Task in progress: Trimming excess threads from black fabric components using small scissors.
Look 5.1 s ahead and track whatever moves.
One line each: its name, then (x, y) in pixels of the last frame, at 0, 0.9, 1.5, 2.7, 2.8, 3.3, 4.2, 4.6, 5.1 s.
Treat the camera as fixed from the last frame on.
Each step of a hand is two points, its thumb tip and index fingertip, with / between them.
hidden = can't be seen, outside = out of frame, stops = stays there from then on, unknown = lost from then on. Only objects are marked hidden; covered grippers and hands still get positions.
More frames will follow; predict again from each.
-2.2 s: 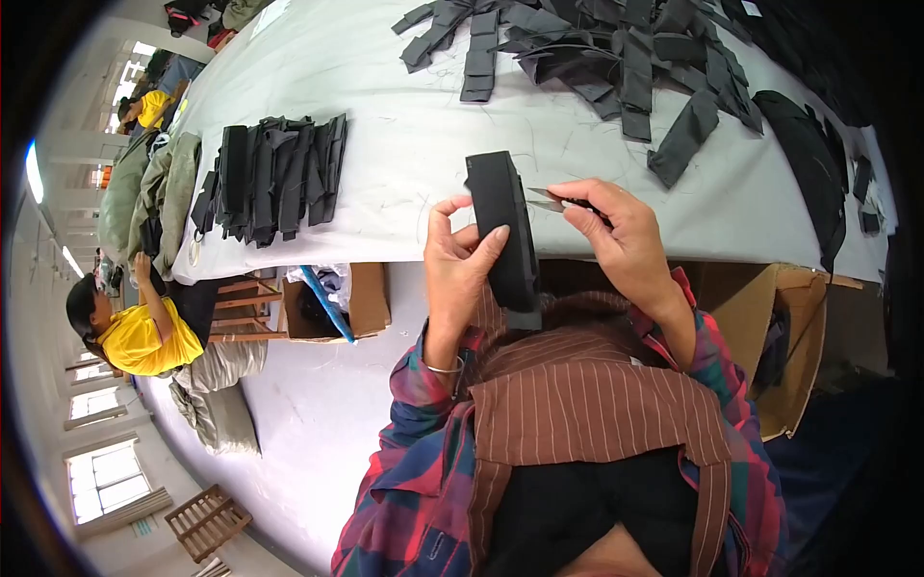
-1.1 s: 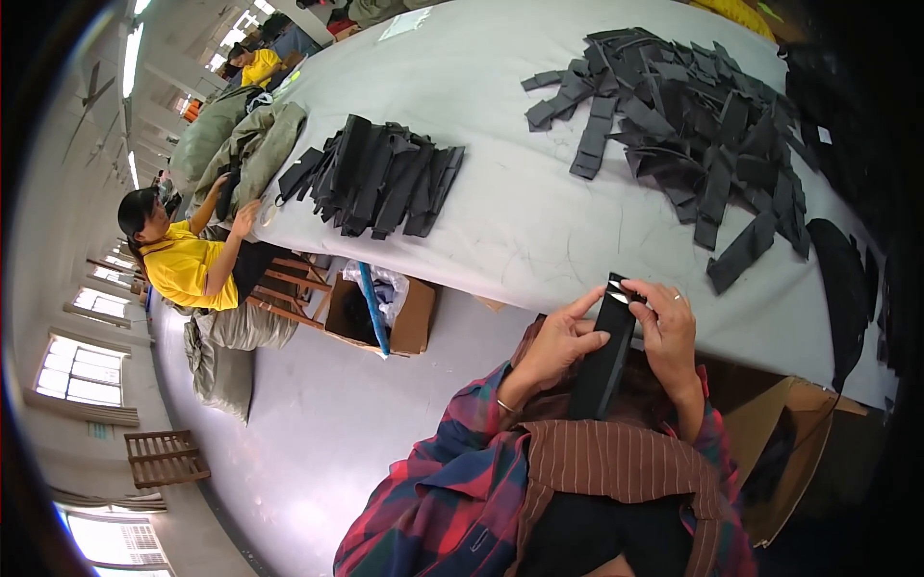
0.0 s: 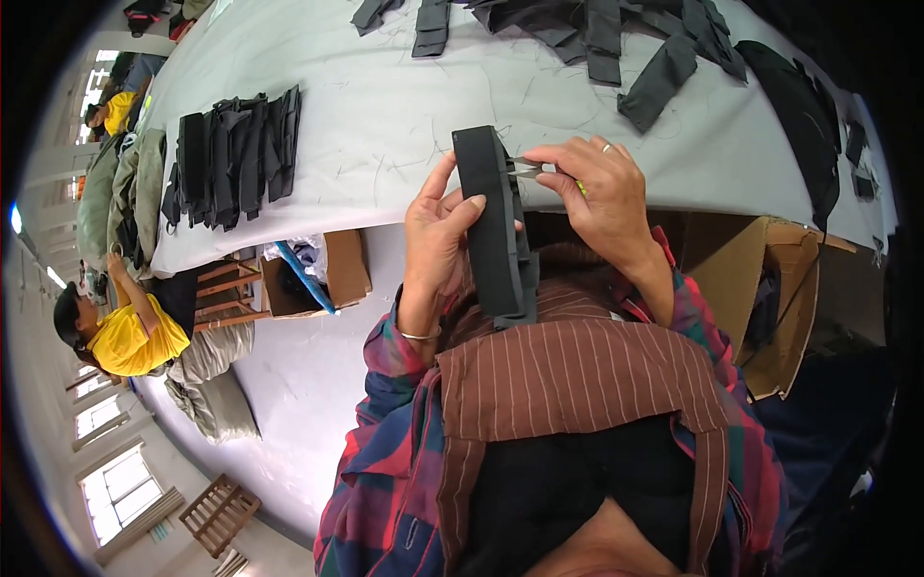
black fabric strap piece: (494, 228) (496, 226) (503, 230) (503, 244) (508, 241) (490, 184) (510, 206) (519, 216) (496, 193)
small thread snips with neon green cord: (540, 169) (533, 173) (541, 173) (535, 246) (529, 258) (534, 193) (526, 189) (519, 188) (519, 213)
left hand: (483, 198)/(464, 148) (481, 202)/(469, 157) (490, 197)/(478, 168) (502, 211)/(481, 181) (484, 202)/(465, 183) (493, 192)/(469, 140) (508, 203)/(489, 151) (516, 208)/(504, 161) (484, 188)/(476, 156)
right hand: (542, 175)/(536, 157) (538, 177)/(530, 163) (547, 179)/(541, 163) (538, 224)/(523, 211) (537, 239)/(517, 229) (519, 217)/(516, 185) (527, 192)/(526, 180) (523, 192)/(525, 181) (520, 222)/(524, 208)

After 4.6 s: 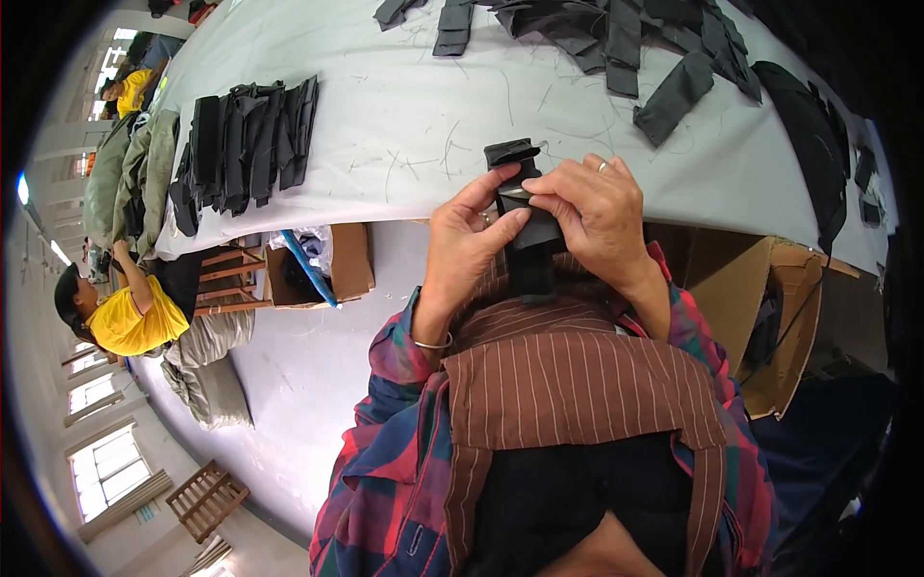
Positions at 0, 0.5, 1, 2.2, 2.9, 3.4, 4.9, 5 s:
black fabric strap piece: (530, 222) (508, 197) (503, 205) (499, 211) (544, 204) (529, 201) (519, 223) (519, 223)
small thread snips with neon green cord: (531, 195) (530, 219) (537, 213) (552, 189) (600, 128) (581, 134) (551, 188) (551, 188)
left hand: (527, 214)/(517, 166) (496, 192)/(490, 159) (491, 204)/(488, 165) (489, 214)/(499, 166) (536, 276)/(545, 257) (514, 200)/(521, 202) (503, 201)/(513, 216) (502, 203)/(511, 217)
right hand: (535, 198)/(538, 188) (530, 228)/(536, 214) (534, 219)/(541, 206) (548, 193)/(552, 186) (562, 137)/(563, 133) (537, 152)/(547, 157) (556, 197)/(555, 180) (558, 198)/(554, 182)

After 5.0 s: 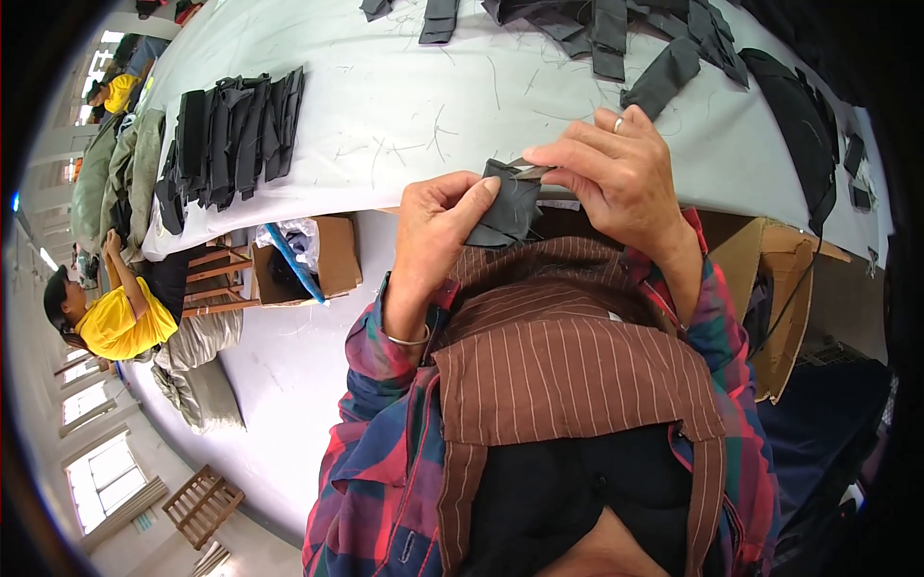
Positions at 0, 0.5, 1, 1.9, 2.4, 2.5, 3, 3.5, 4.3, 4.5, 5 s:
black fabric strap piece: (508, 205) (498, 199) (496, 189) (481, 178) (492, 187) (490, 181) (457, 133) (465, 137) (470, 132) (472, 133) (487, 143)
small thread snips with neon green cord: (540, 167) (570, 144) (543, 157) (591, 154) (541, 167) (559, 163) (558, 167) (546, 178) (525, 182) (521, 186) (531, 169)
left hand: (490, 184)/(500, 199) (483, 176)/(492, 203) (469, 170)/(477, 200) (448, 160)/(455, 194) (472, 165)/(467, 157) (467, 167)/(463, 160) (467, 180)/(456, 171) (470, 183)/(456, 174) (480, 180)/(470, 170) (484, 182)/(471, 173) (489, 187)/(469, 167)
right hand: (547, 177)/(543, 160) (563, 156)/(564, 146) (543, 169)/(545, 152) (572, 164)/(573, 147) (533, 166)/(541, 143) (547, 164)/(546, 151) (545, 176)/(544, 151) (534, 189)/(536, 172) (517, 194)/(529, 179) (509, 194)/(529, 181) (505, 184)/(509, 173)

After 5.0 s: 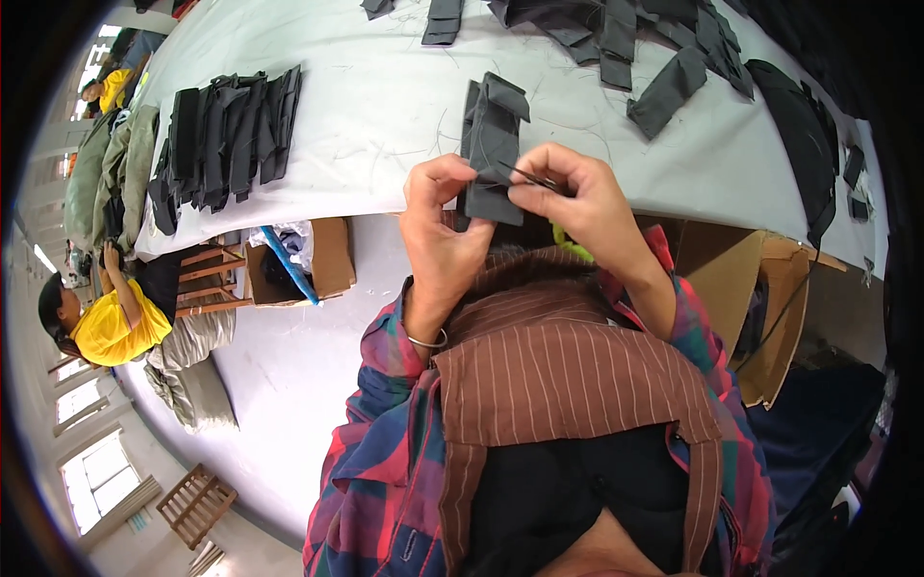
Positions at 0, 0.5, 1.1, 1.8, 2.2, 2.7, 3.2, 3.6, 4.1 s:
black fabric strap piece: (492, 151) (476, 161) (494, 172) (504, 195) (517, 192) (511, 188) (504, 180) stops
small thread snips with neon green cord: (537, 180) (530, 229) (545, 178) (548, 197) (529, 213) (550, 189) (527, 194) (521, 199) (507, 204)
left hand: (492, 196)/(473, 176) (466, 184)/(475, 168) (494, 209)/(491, 178) (495, 213)/(503, 201) (500, 194)/(492, 224) (524, 229)/(514, 187) (514, 218)/(502, 202) stops
right hand: (510, 196)/(515, 184) (526, 233)/(514, 222) (540, 189)/(542, 167) (551, 206)/(545, 185) (536, 227)/(539, 211) (544, 195)/(548, 181) (524, 202)/(531, 188) (519, 206)/(526, 192) (515, 210)/(524, 199)

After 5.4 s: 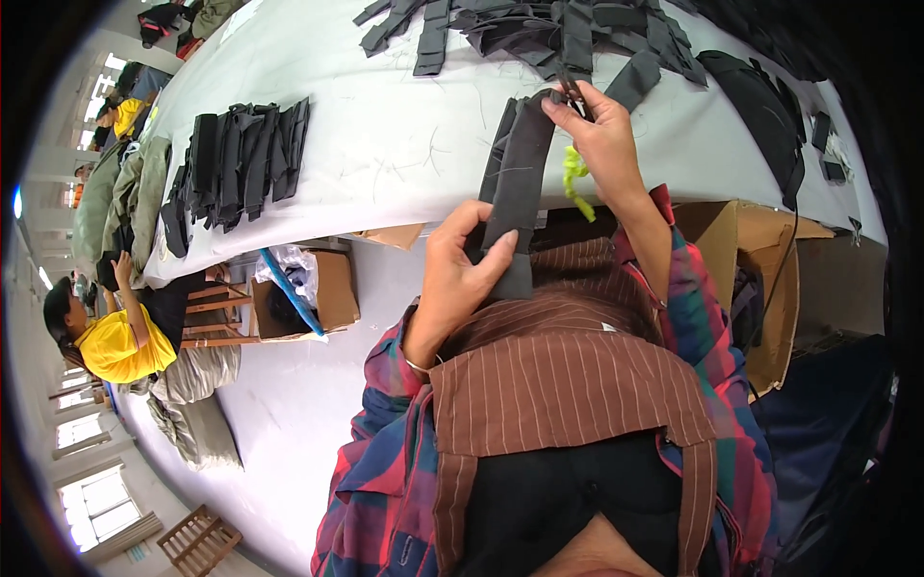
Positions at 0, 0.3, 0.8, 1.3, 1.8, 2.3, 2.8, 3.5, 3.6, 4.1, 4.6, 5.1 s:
black fabric strap piece: (518, 185) (506, 180) (482, 172) (498, 143) (496, 145) (492, 144) (495, 151) (479, 155) stops
small thread snips with neon green cord: (572, 92) (581, 98) (542, 114) (557, 159) (561, 155) (537, 161) (594, 133) (548, 172) (537, 168) (548, 163) (537, 169) (535, 170)
left hand: (512, 242)/(501, 229) (463, 198)/(453, 150) (484, 167)/(477, 158) (500, 128)/(498, 126) (490, 137)/(489, 127) (487, 139)/(485, 128) (492, 148)/(489, 137) (450, 147)/(463, 141) (448, 148)/(463, 143) (466, 146)/(472, 148) (496, 163)/(483, 142) (499, 165)/(486, 143)
right hand: (544, 102)/(546, 102) (546, 109)/(548, 103) (520, 123)/(513, 100) (543, 168)/(543, 153) (556, 157)/(555, 150) (528, 164)/(532, 164) (573, 143)/(567, 151) (537, 178)/(531, 167) (530, 172)/(527, 160) (541, 167)/(541, 159) (542, 174)/(546, 167) (539, 173)/(549, 170)

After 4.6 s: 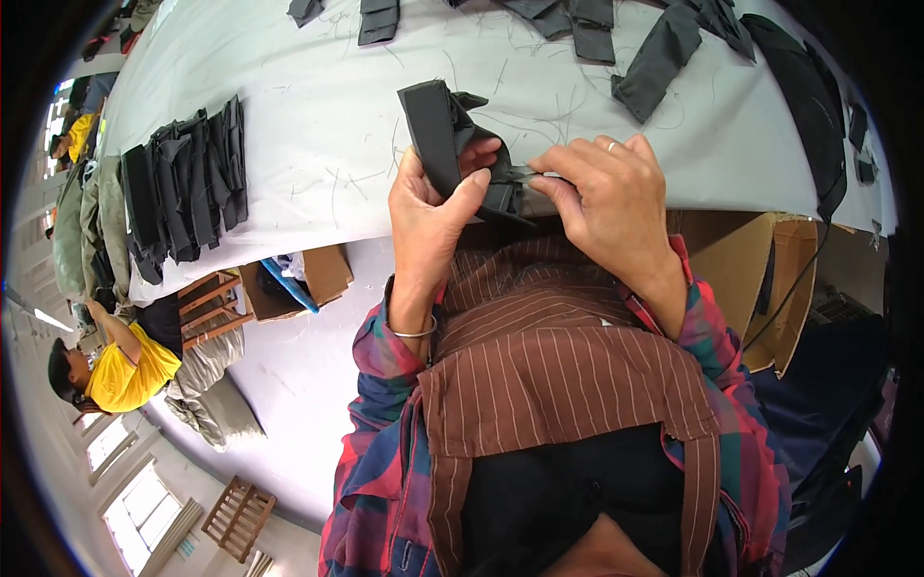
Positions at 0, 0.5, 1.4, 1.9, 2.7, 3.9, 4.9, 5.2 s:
black fabric strap piece: (456, 149) (460, 151) (461, 152) (464, 152) (465, 153) (444, 169) (465, 164) (469, 159)
small thread snips with neon green cord: (539, 175) (535, 175) (553, 173) (545, 184) (572, 166) (533, 177) (552, 182) (550, 186)
left hand: (482, 172)/(464, 136) (487, 172)/(468, 135) (485, 174)/(471, 135) (489, 176)/(473, 135) (491, 175)/(476, 136) (448, 195)/(430, 147) (472, 190)/(455, 138) (482, 186)/(470, 137)
right hand: (546, 181)/(551, 171) (541, 179)/(555, 177) (555, 177)/(567, 172) (550, 190)/(560, 181) (555, 168)/(559, 159) (498, 207)/(513, 158) (530, 185)/(529, 176) (547, 186)/(538, 172)

